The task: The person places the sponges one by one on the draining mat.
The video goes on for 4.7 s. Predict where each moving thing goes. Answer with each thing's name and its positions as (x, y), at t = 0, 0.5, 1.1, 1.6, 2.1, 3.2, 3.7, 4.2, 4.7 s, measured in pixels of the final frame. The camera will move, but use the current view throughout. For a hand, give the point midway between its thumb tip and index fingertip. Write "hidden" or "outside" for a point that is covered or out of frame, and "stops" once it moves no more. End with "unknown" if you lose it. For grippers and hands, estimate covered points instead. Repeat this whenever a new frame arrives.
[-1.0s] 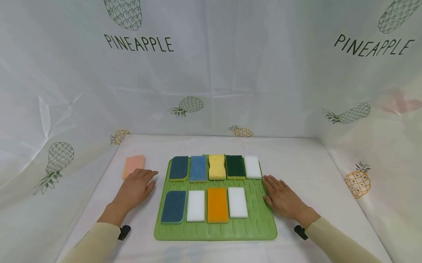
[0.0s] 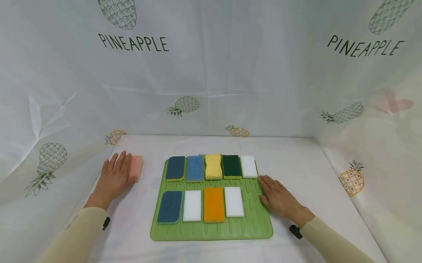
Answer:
pink sponge: (131, 169) (129, 169) (128, 171) (128, 168) (141, 163) (199, 169) (236, 180) (258, 200) hidden
left hand: (130, 167) (127, 169) (122, 172) (123, 170) (136, 166) (199, 172) (237, 183) (260, 201) unknown

